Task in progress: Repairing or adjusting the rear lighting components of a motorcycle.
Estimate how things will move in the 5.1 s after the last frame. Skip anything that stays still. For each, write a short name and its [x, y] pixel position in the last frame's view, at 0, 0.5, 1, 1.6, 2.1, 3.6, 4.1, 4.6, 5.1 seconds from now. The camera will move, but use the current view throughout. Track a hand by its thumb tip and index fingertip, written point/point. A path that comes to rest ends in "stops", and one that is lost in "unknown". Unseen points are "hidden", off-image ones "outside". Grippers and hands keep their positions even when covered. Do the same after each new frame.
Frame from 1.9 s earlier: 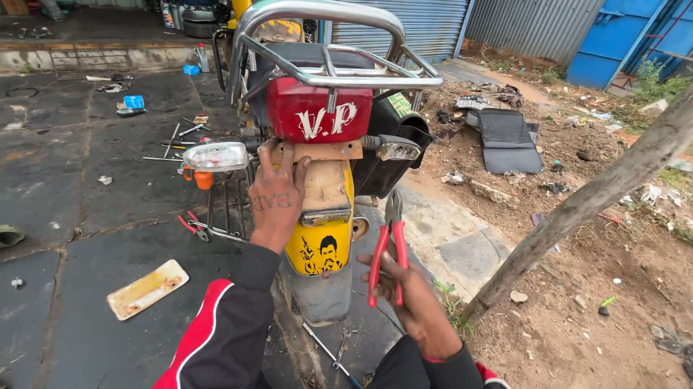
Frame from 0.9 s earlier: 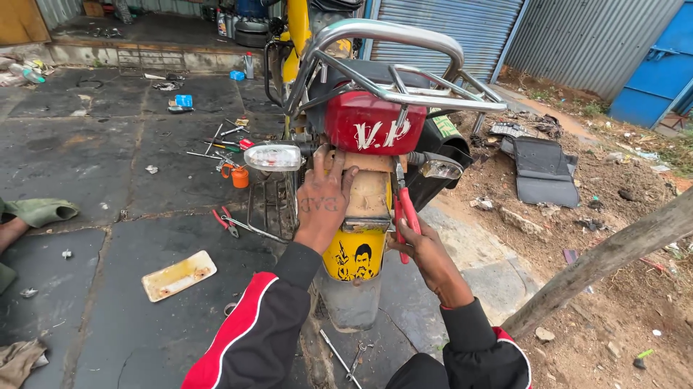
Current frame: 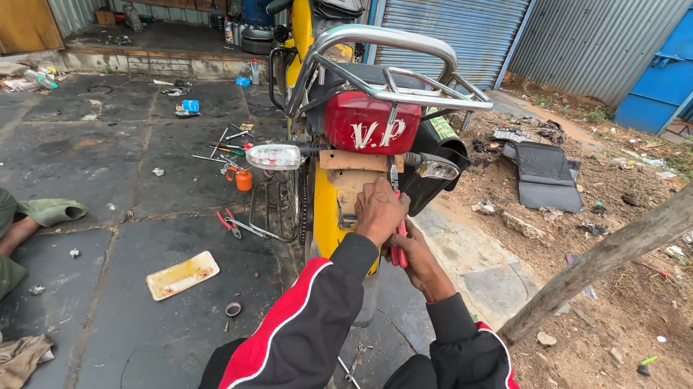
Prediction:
red-handled combination pliers: [395, 189] [393, 172] [404, 196] [388, 187] [389, 189] hidden hidden [406, 302] [424, 217]
left hand: [408, 197]/[386, 190] [420, 195]/[394, 193] [425, 212]/[391, 199] [406, 227]/[411, 223] [404, 233]/[404, 234] [412, 193]/[398, 162] [408, 187]/[391, 163] [411, 191]/[399, 159] [408, 200]/[398, 164]
right hand: [390, 234]/[387, 218] [386, 241]/[387, 225] [384, 239]/[409, 222] [380, 242]/[395, 231] [367, 245]/[384, 236] unknown

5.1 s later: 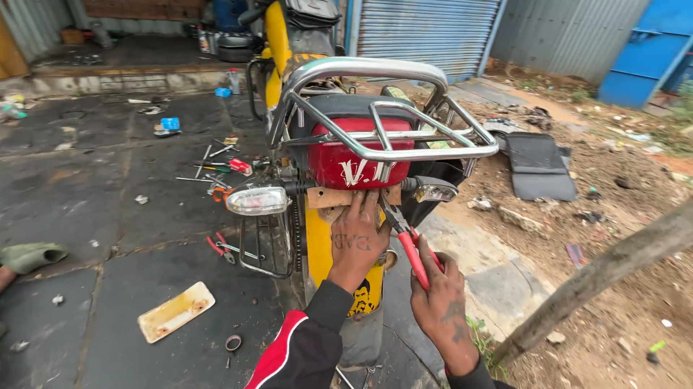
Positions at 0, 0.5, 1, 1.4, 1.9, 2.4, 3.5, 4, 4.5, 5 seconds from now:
red-handled combination pliers: [408, 238] [404, 239] [400, 240] [390, 248] [396, 246] [424, 242] [446, 221] [438, 214] [434, 213] [441, 207]
left hand: [390, 222]/[375, 186] [382, 218]/[371, 190] [402, 224]/[373, 189] [410, 240]/[376, 188] [412, 246]/[376, 195] [425, 244]/[385, 185] [458, 204]/[463, 215] [437, 189]/[459, 197] [436, 188]/[462, 199] [437, 181]/[480, 187]
right hand: [416, 274]/[426, 236] [405, 275]/[428, 242] [387, 274]/[407, 260] [367, 284]/[389, 266] [386, 275]/[416, 244] [429, 268]/[434, 225] [478, 252]/[460, 220] [467, 240]/[452, 203] [455, 242]/[448, 215] [468, 231]/[456, 210]

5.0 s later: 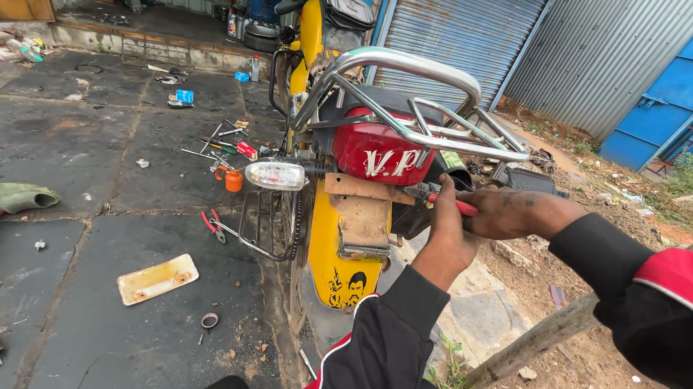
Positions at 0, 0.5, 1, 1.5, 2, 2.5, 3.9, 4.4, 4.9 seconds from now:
red-handled combination pliers: [442, 200] [438, 206] [436, 228] [440, 231] [441, 219] [448, 222] [394, 354] [391, 356] [387, 358]
small metal spanner: [340, 380] [340, 380] [340, 380] [340, 380] [340, 380] [340, 380] [340, 380] [340, 380] [365, 339]
left hand: [442, 175]/[481, 188] [474, 200]/[473, 208] [472, 236]/[460, 239] [463, 242]/[462, 243] [459, 222]/[456, 229] [406, 227]/[393, 227] [396, 269]/[395, 242] [394, 256]/[396, 235] [397, 253]/[397, 232]
right hand: [464, 223]/[456, 205] [468, 239]/[480, 231] [456, 266]/[454, 239] [445, 268]/[452, 236] [446, 253]/[448, 216] [459, 249]/[456, 224] [373, 344]/[367, 347] unknown

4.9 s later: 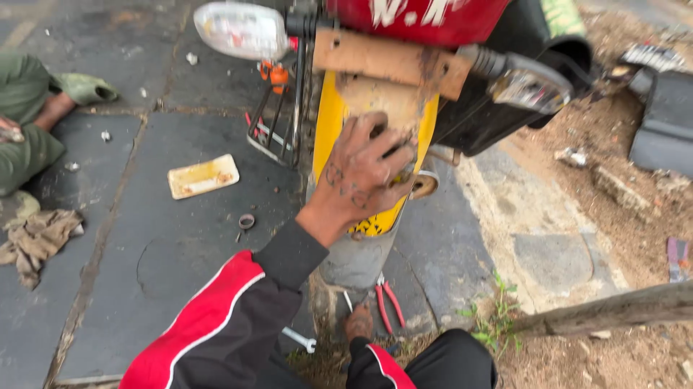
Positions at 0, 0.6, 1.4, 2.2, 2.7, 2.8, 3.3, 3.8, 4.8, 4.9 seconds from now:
small metal spanner: [384, 282] [438, 203] [462, 142] [532, 131] [493, 149] [476, 149] [456, 172] hidden hidden hidden
left hand: [410, 182]/[412, 150] [435, 152]/[423, 120] [441, 118]/[425, 110] [453, 129]/[440, 123] [453, 153]/[434, 124] [454, 150]/[434, 124] [434, 134]/[425, 110] [429, 122]/[419, 113] [442, 152]/[414, 113] [446, 158]/[412, 120]
right hand: [358, 375]/[359, 367] [419, 213]/[423, 195] [421, 140]/[429, 126] [447, 123]/[461, 113] [449, 148]/[455, 143] [439, 153]/[440, 145] [425, 165]/[430, 145] [415, 155]/[427, 131] [422, 156]/[419, 144] [419, 161]/[417, 144]

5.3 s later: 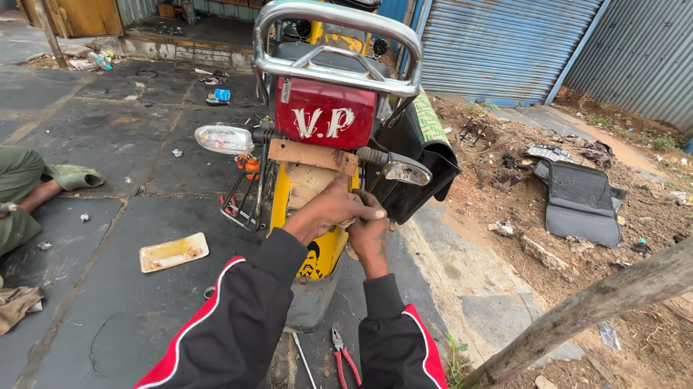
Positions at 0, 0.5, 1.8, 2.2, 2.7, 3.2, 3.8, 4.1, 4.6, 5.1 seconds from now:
left hand: [376, 214]/[344, 177] [373, 215]/[344, 179] [378, 209]/[346, 177] [381, 219]/[365, 186] [379, 214]/[356, 178] [379, 217]/[352, 178] [373, 216]/[350, 171] [373, 217]/[355, 176] [372, 222]/[345, 179] [371, 215]/[343, 176]
right hand: [350, 203]/[354, 193] [348, 211]/[343, 204] [356, 215]/[362, 215] [343, 217]/[353, 207] [345, 228]/[345, 218] [343, 227]/[345, 215] [357, 212]/[358, 199] [345, 220]/[345, 210] [342, 221]/[339, 217] [344, 214]/[346, 217]

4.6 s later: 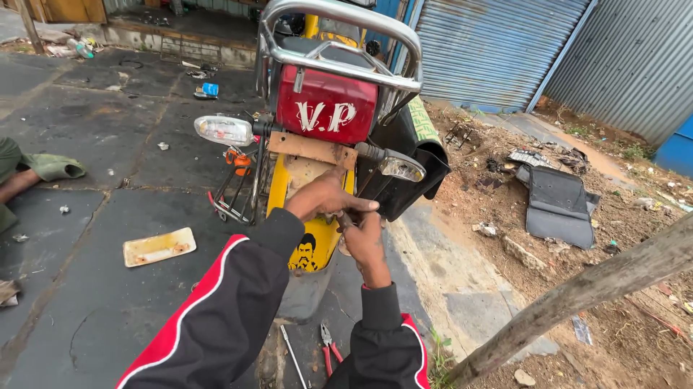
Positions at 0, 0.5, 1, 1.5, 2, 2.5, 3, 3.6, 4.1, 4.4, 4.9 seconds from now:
left hand: [373, 212]/[344, 173] [371, 206]/[342, 171] [348, 184]/[341, 188] [353, 185]/[344, 185] [353, 190]/[346, 178] [346, 193]/[343, 184] [355, 194]/[349, 182] [361, 194]/[355, 180] [371, 198]/[365, 184] stops
right hand: [341, 212]/[338, 209] [344, 206]/[345, 209] [341, 212]/[348, 196] [343, 214]/[359, 194] [342, 220]/[352, 202] [340, 208]/[352, 202] [346, 207]/[356, 203] [375, 166]/[383, 141] [377, 168]/[376, 162] [367, 163]/[379, 153] [366, 158]/[382, 155]

